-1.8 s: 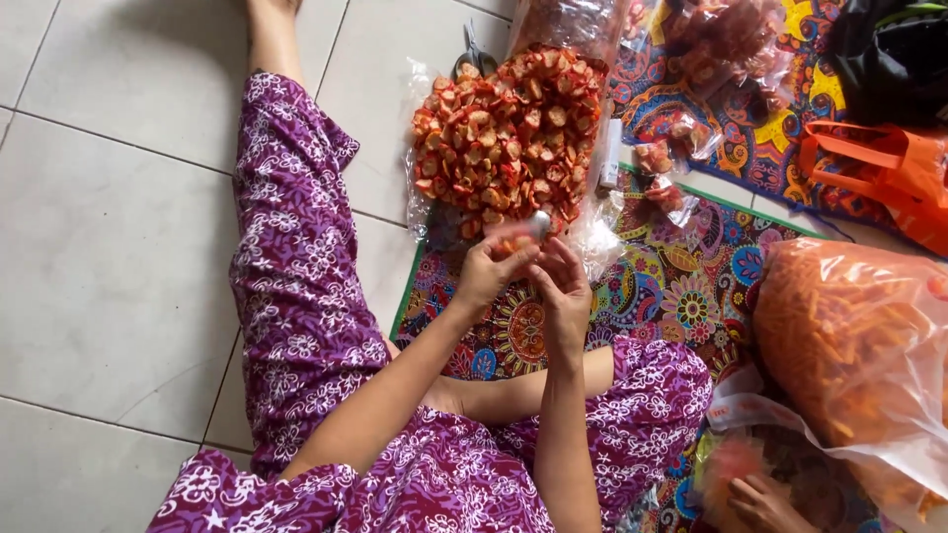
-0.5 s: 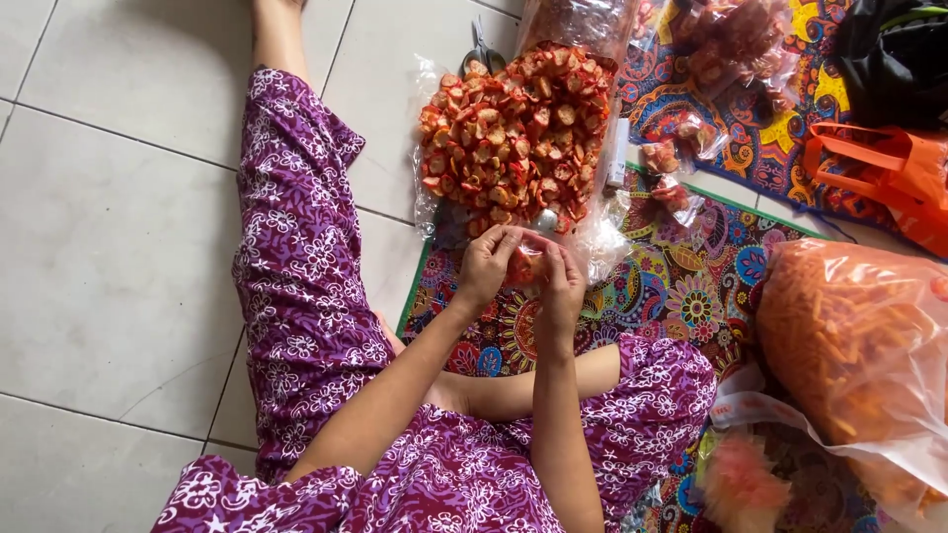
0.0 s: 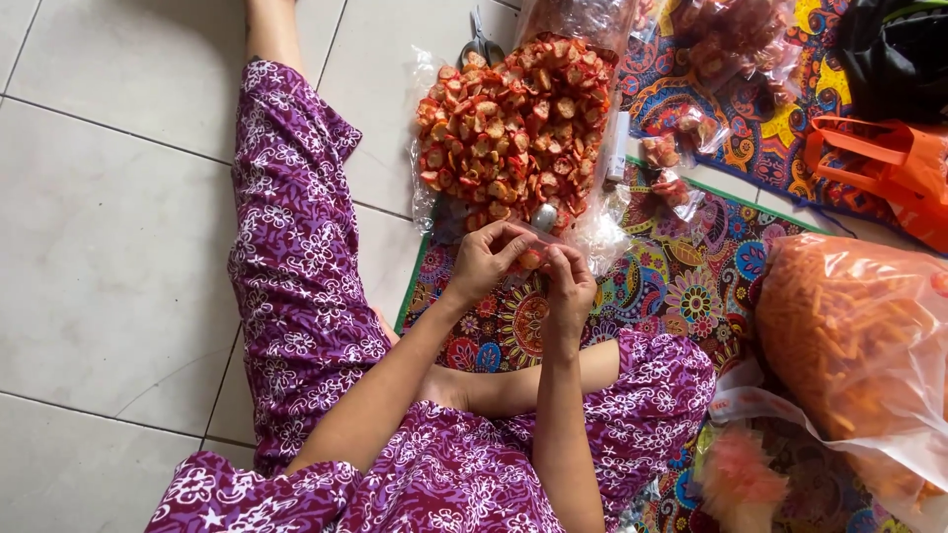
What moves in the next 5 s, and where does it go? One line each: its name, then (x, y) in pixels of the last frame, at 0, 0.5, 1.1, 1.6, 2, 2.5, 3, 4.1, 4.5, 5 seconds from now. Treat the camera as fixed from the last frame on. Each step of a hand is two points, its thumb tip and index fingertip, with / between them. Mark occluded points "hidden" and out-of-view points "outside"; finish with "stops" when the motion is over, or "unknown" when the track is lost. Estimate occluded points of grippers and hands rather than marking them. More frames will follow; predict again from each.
small clear bag of red chips: (530, 256) (535, 260) (528, 265) (522, 265) (525, 259) (525, 255) (530, 256) (526, 244) (533, 259) (530, 281)
left hand: (539, 239)/(535, 243) (548, 249)/(543, 252) (538, 243)/(536, 241) (533, 243)/(532, 245) (530, 234)/(530, 242) (524, 220)/(521, 233) (535, 226)/(533, 229) (509, 224)/(509, 226) (537, 240)/(538, 235) (523, 254)/(524, 251)
right hand: (554, 250)/(552, 248) (552, 247)/(549, 249) (538, 248)/(535, 247) (524, 250)/(518, 252) (532, 248)/(527, 252) (539, 267)/(533, 272) (541, 240)/(538, 226) (518, 257)/(541, 234) (538, 240)/(540, 238) (513, 263)/(517, 257)

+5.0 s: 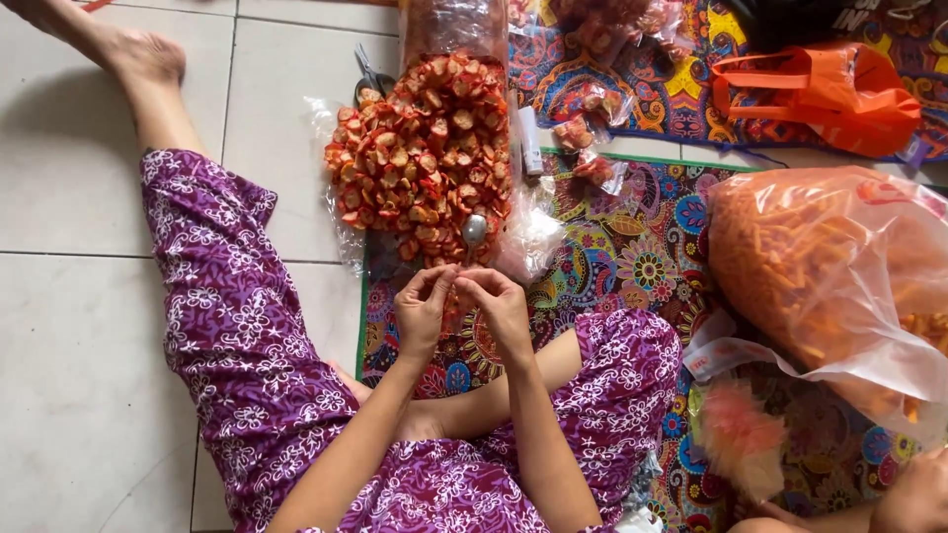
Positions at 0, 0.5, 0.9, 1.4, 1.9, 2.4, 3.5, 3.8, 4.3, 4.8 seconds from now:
small clear bag of red chips: (456, 301) (590, 249) (637, 153) (624, 141) stops
small clear zip bag: hidden hidden hidden hidden (590, 244) (476, 281) (469, 272) (471, 266) (451, 269) (437, 262)
left hand: (457, 271)/(457, 268) (408, 295)/(403, 264) (424, 301)/(438, 286) (393, 291)/(401, 277) (405, 269)/(405, 252) (474, 276)/(455, 237) (448, 270)/(455, 275) (449, 275)/(454, 276) (439, 249)/(456, 251) (467, 268)/(439, 219)
right hand: (447, 283)/(452, 275) (620, 252)/(621, 248) (650, 160)/(679, 147) (551, 269)/(565, 256) (612, 247)/(646, 233) (491, 278)/(511, 241) (462, 274)/(489, 236) (459, 282)/(479, 236) (470, 277)/(495, 236) (463, 283)/(472, 275)

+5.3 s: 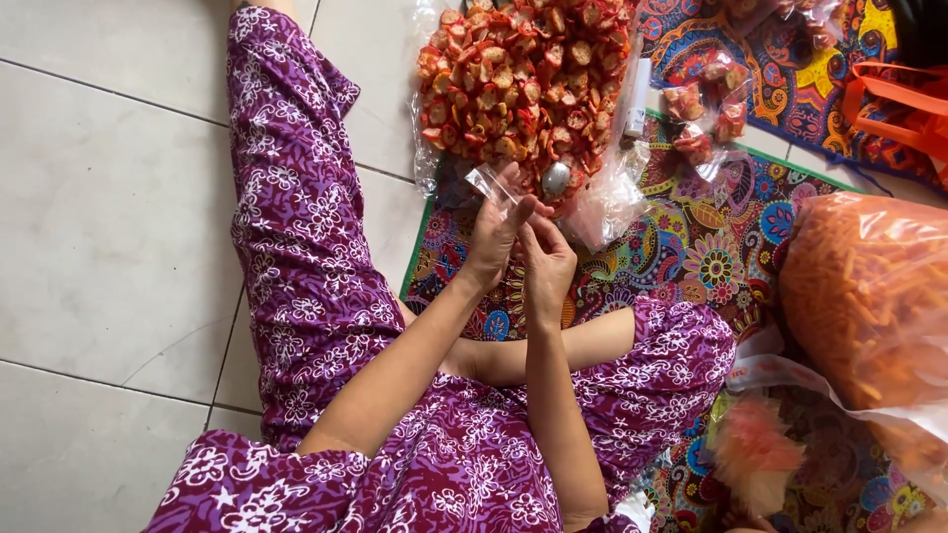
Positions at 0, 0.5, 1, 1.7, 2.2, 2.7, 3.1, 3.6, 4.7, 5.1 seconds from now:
small clear zip bag: (496, 192) (484, 189) (468, 212) (467, 213) (462, 214) (470, 211) (477, 199) (492, 179) stops
metal spoon: (552, 188) (552, 188) (552, 188) (613, 196) (547, 203) (549, 184) (549, 176) (564, 160) (584, 185) (580, 177)
left hand: (532, 203)/(512, 168) (504, 174)/(487, 154) (445, 171)/(456, 178) (441, 169)/(462, 191) (435, 168)/(463, 193) (445, 169)/(470, 193) (450, 157)/(477, 180) (462, 131)/(484, 158) (451, 137)/(479, 160) (454, 131)/(483, 158)
right hand: (516, 220)/(521, 213) (550, 218)/(549, 204) (519, 249)/(510, 243) (650, 208)/(650, 194) (582, 208)/(587, 201) (586, 183)/(593, 175) (583, 181)/(592, 173) (604, 169)/(613, 158) (627, 181)/(627, 166) (620, 175)/(625, 164)

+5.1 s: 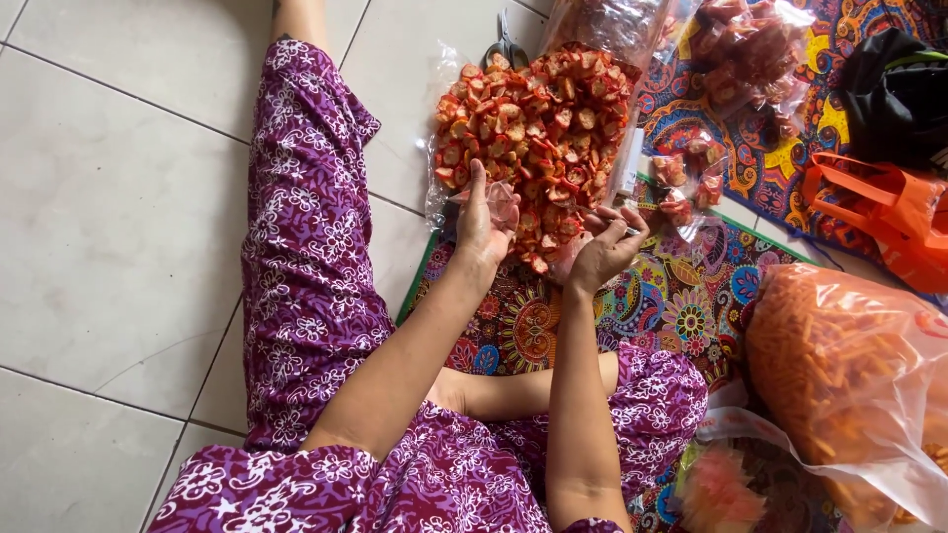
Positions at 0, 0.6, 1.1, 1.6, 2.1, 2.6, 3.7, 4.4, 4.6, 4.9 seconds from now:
small clear zip bag: (501, 207) (503, 201) (508, 200) (526, 202) (525, 197) (517, 200) (518, 206) (533, 202) (542, 198) (553, 199)
metal spoon: (588, 216) (580, 196) (584, 182) (601, 199) (602, 199) (603, 205) (596, 190) (623, 190) (622, 194) (607, 197)
left hand: (471, 161)/(493, 189) (477, 154)/(451, 167) (487, 154)/(463, 168) (491, 157)/(492, 179) (491, 164)/(494, 180) (488, 160)/(472, 165) (503, 165)/(456, 178) (512, 163)/(486, 191) (522, 157)/(496, 184) (536, 159)/(508, 186)
right hand: (622, 218)/(627, 208) (607, 201)/(617, 192) (627, 198)/(637, 187) (666, 201)/(673, 181) (647, 232)/(634, 211) (634, 212)/(633, 200) (622, 198)/(629, 189) (676, 202)/(689, 188) (684, 200)/(694, 180) (647, 197)/(643, 176)

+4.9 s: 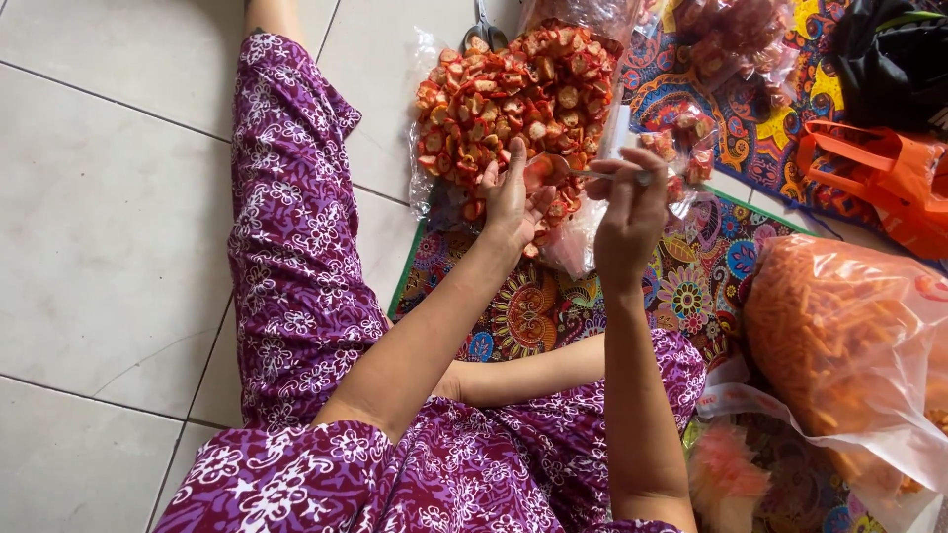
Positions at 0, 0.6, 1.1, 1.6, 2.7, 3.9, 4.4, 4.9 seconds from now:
small clear zip bag: (538, 181) (511, 196) (499, 191) (497, 190) (493, 189) (505, 196) (518, 198) (513, 202)
metal spoon: (587, 173) (565, 251) (564, 259) (560, 252) (548, 242) (588, 206) (552, 176) (535, 191)
left hand: (517, 140)/(493, 170) (501, 172)/(475, 159) (487, 165)/(463, 155) (485, 166)/(463, 157) (481, 156)/(449, 167) (488, 153)/(479, 169) (499, 153)/(499, 179) (508, 170)/(487, 163)
right hand: (627, 171)/(622, 150) (586, 251)/(572, 236) (603, 257)/(597, 247) (610, 245)/(609, 238) (590, 256)/(590, 248) (637, 229)/(646, 216) (601, 211)/(588, 196) (559, 253)/(538, 248)

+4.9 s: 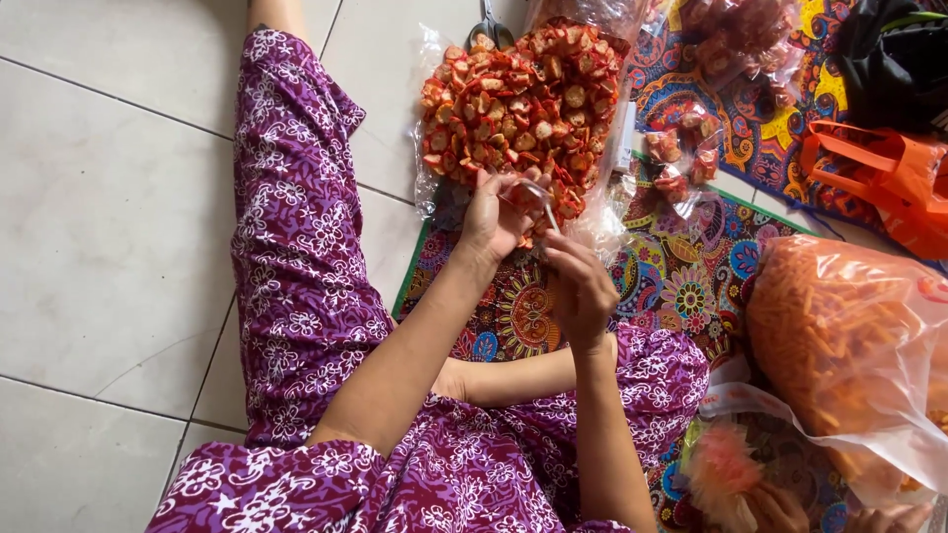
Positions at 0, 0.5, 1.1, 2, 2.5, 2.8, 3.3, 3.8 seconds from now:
small clear zip bag: (517, 204) (506, 203) (515, 213) (549, 208) (545, 219) (530, 219) (546, 233) (546, 229)
metal spoon: (550, 215) (550, 238) (551, 263) stops
left hand: (513, 172)/(491, 164) (495, 176)/(495, 181) (488, 191)/(501, 186) (533, 189)/(533, 169) (540, 198)/(536, 198) (529, 185)/(525, 183) (555, 190)/(548, 209) (558, 213)/(556, 206)
right hand: (564, 259)/(543, 254) (530, 278)/(518, 256) (539, 252)/(539, 239) (565, 217)/(572, 213) (563, 215)/(566, 198) (545, 239)/(566, 213) (572, 219)/(560, 210) (566, 216)/(562, 212)

